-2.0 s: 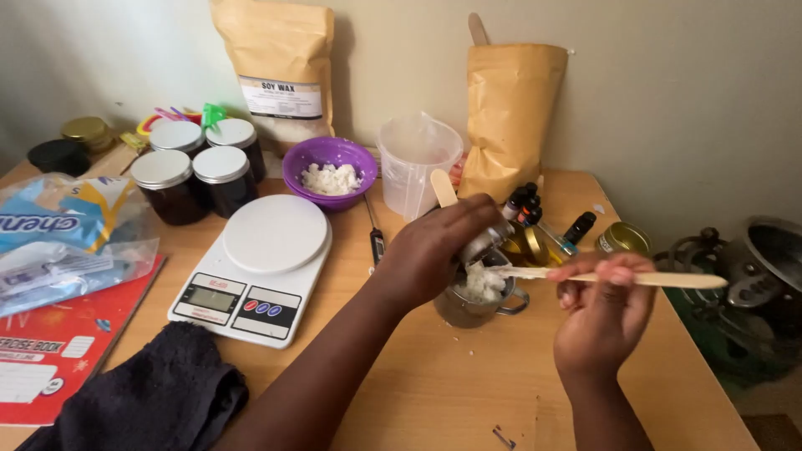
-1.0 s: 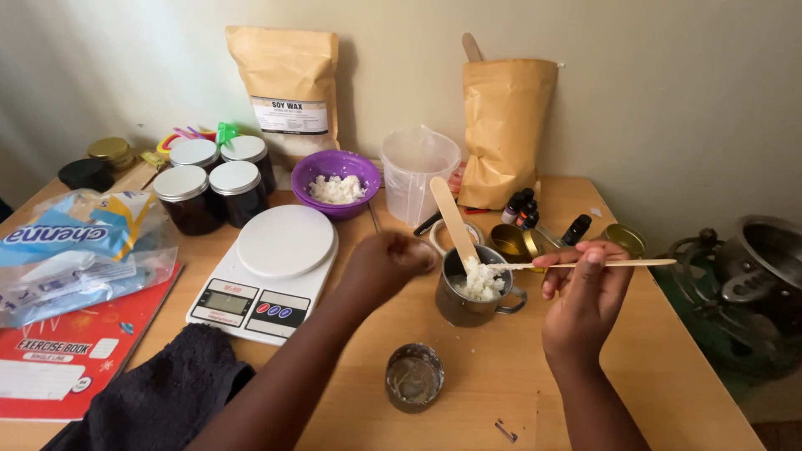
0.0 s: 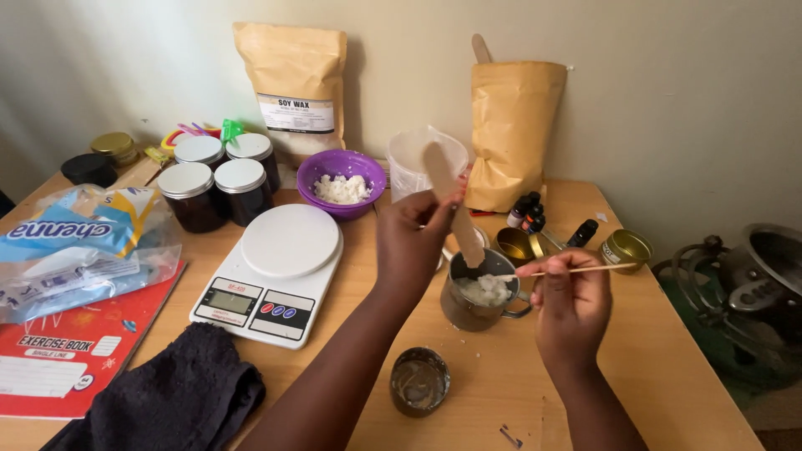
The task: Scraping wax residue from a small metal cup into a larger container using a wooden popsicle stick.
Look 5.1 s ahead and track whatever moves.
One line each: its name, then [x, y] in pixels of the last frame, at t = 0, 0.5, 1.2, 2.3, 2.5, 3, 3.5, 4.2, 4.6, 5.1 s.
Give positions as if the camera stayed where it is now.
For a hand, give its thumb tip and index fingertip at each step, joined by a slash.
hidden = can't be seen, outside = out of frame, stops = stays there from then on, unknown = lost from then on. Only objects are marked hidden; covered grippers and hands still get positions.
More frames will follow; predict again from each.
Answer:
wooden popsicle stick: [570, 271] [544, 271] [523, 281] [554, 281] [556, 280] [559, 282] [570, 279] [537, 266] [523, 278] [539, 274]
wooden popsicle stick: [452, 204] [433, 264] [425, 269] [441, 280] [439, 278] [439, 278] [435, 279] [424, 274] stops
left hand: [459, 197]/[454, 225] [432, 252]/[443, 262] [410, 247]/[436, 265] [421, 257]/[453, 268] [422, 256]/[453, 268] [421, 256]/[452, 266] [418, 255]/[451, 272] [399, 253]/[435, 266] stops
right hand: [554, 261]/[553, 270] [545, 263]/[528, 266] [503, 262]/[491, 269] [563, 256]/[521, 284] [565, 254]/[521, 281] [575, 258]/[528, 283] [590, 251]/[546, 284] [545, 252]/[518, 247] [522, 262]/[490, 284] [547, 253]/[501, 279]

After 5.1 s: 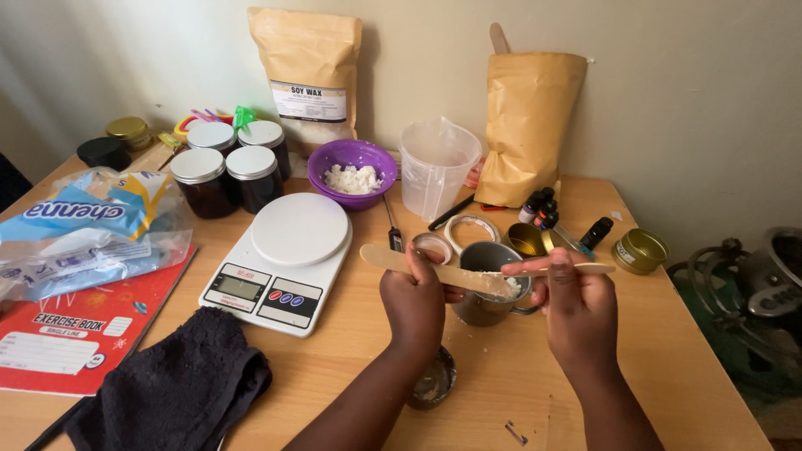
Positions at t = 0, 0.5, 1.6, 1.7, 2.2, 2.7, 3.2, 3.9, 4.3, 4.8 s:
wooden popsicle stick: [551, 271] [567, 273] [567, 288] [569, 284] [567, 295] [552, 296] [540, 302] [563, 284] [559, 268] [586, 266]
wooden popsicle stick: [437, 272] [435, 271] [427, 265] [430, 266] [436, 267] [432, 265] [425, 259] [424, 256] [429, 251] [430, 258]
left hand: [413, 245]/[447, 266] [412, 244]/[445, 264] [407, 240]/[440, 261] [409, 240]/[442, 262] [417, 240]/[447, 259] [416, 241]/[446, 259] [414, 237]/[444, 253] [414, 236]/[433, 243] [441, 236]/[441, 241] [418, 259]/[431, 240]
right hand: [561, 249]/[512, 275] [595, 251]/[551, 277] [586, 270]/[552, 286] [582, 262]/[551, 283] [584, 277]/[552, 290] [563, 284]/[538, 292] [543, 290]/[525, 300] [571, 262]/[557, 265] [540, 258]/[557, 244] [601, 252]/[591, 231]

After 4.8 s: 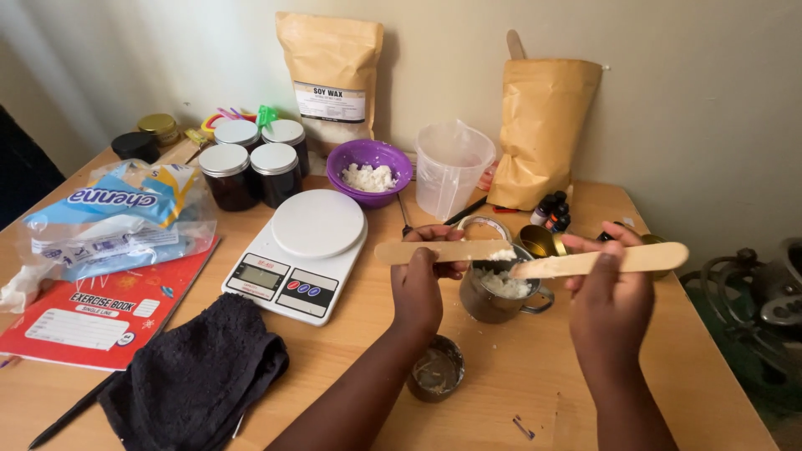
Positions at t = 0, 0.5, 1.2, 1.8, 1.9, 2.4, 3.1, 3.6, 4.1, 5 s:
wooden popsicle stick: [597, 263] [593, 282] [561, 299] [565, 278] [578, 284] [553, 281] [564, 288] [551, 289] [566, 295] [600, 267]
wooden popsicle stick: [445, 252] [450, 260] [451, 262] [447, 260] [447, 260] [451, 261] [453, 264] [469, 280] [450, 260] [444, 261]
left hand: [434, 253]/[446, 236] [419, 232]/[457, 233] [424, 239]/[463, 241] [412, 237]/[459, 241] [419, 237]/[462, 246] [420, 238]/[466, 247] [430, 241]/[469, 251] [455, 253]/[491, 269] [412, 241]/[461, 245] [398, 235]/[450, 247]
right hand: [611, 249]/[602, 230] [600, 270]/[572, 273] [563, 289]/[543, 286] [569, 269]/[547, 273] [585, 275]/[561, 275] [561, 270]/[532, 273] [561, 281]/[546, 273] [549, 285]/[531, 278] [573, 287]/[543, 289] [624, 257]/[591, 259]

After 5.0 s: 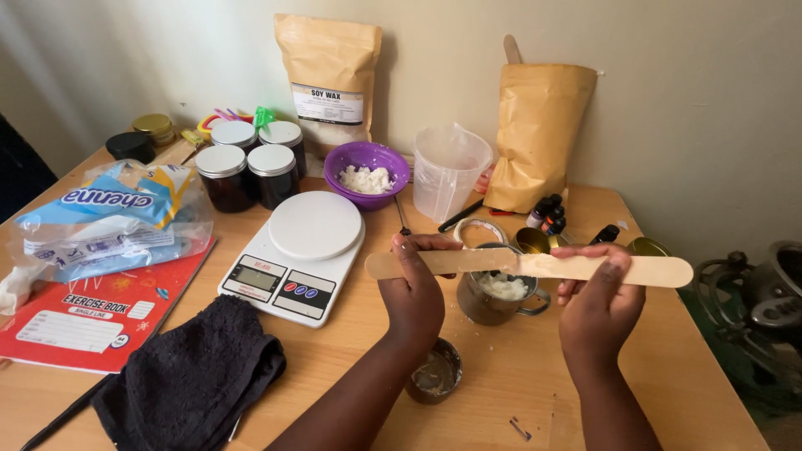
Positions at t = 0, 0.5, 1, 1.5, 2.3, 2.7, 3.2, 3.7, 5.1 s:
wooden popsicle stick: [595, 268] [583, 272] [578, 279] [566, 274] [580, 275] [581, 275] [600, 274] [592, 272] [585, 274]
wooden popsicle stick: [442, 262] [456, 275] [472, 294] [463, 283] [464, 285] [462, 283] [456, 277] [468, 283] [463, 284]
left hand: [396, 236]/[448, 248] [413, 249]/[463, 267] [451, 270]/[487, 286] [429, 266]/[473, 278] [435, 268]/[478, 277] [436, 265]/[478, 276] [437, 258]/[471, 263] [441, 263]/[476, 276] [433, 265]/[475, 278]
right hand: [619, 258]/[586, 260] [588, 259]/[563, 269] [596, 267]/[567, 273] [576, 263]/[552, 269] [599, 263]/[569, 270] [600, 263]/[571, 271] [621, 260]/[590, 269] [616, 257]/[586, 267] [606, 261]/[577, 269]

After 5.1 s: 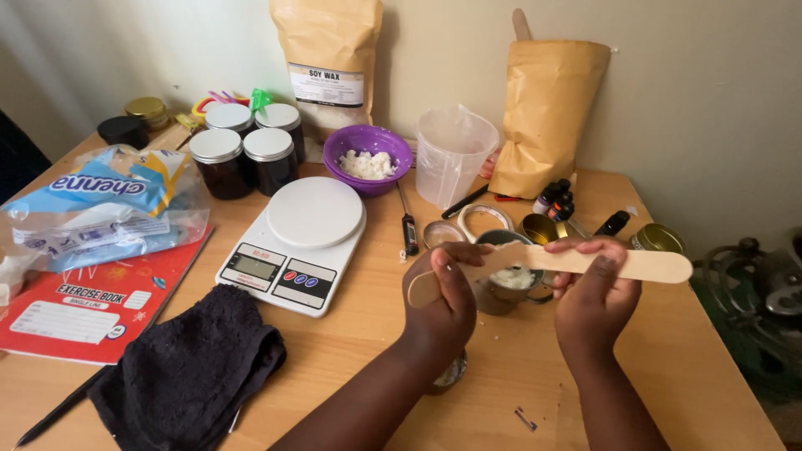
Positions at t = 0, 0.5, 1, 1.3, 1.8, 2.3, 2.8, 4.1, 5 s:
wooden popsicle stick: [594, 261] [594, 261] [590, 261] [593, 259] [585, 260] [600, 261] [611, 260] [615, 248] [596, 256]
wooden popsicle stick: [466, 272] [467, 274] [469, 273] [473, 272] [476, 281] [464, 271] [463, 269] [447, 257] [457, 266]
left hand: [434, 252]/[478, 266] [433, 257]/[481, 270] [434, 257]/[478, 268] [435, 254]/[482, 266] [445, 260]/[490, 275] [432, 254]/[476, 266] [435, 252]/[474, 264] [422, 236]/[455, 246] [424, 246]/[467, 262]
right hand: [617, 248]/[585, 256] [598, 249]/[569, 258] [606, 250]/[576, 258] [611, 248]/[577, 257] [604, 247]/[575, 256] [623, 248]/[591, 254] [634, 249]/[604, 253] [661, 231]/[625, 245] [635, 244]/[610, 243]

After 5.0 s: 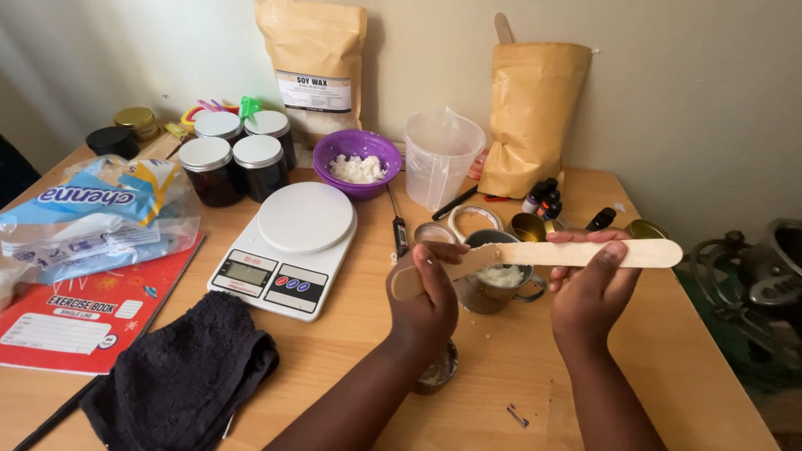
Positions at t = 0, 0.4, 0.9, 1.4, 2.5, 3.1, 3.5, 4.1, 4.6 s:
wooden popsicle stick: [583, 254] [571, 256] [575, 257] [590, 256] [579, 257] [584, 259] [600, 256] [581, 263] [577, 255]
wooden popsicle stick: [446, 268] [458, 274] [446, 264] [447, 266] [463, 274] [458, 272] [452, 267] [451, 267] [459, 272]
left hand: [413, 249]/[456, 264] [418, 256]/[466, 270] [403, 245]/[449, 260] [408, 245]/[452, 263] [422, 252]/[467, 274] [418, 252]/[464, 271] [430, 249]/[462, 257] [430, 248]/[462, 261] [417, 247]/[461, 267]
right hand: [620, 241]/[596, 241] [603, 245]/[581, 244] [605, 246]/[583, 245] [632, 245]/[608, 242] [617, 245]/[596, 243] [605, 248]/[585, 245] [636, 244]/[611, 244] [619, 249]/[593, 248] [604, 242]/[580, 244]

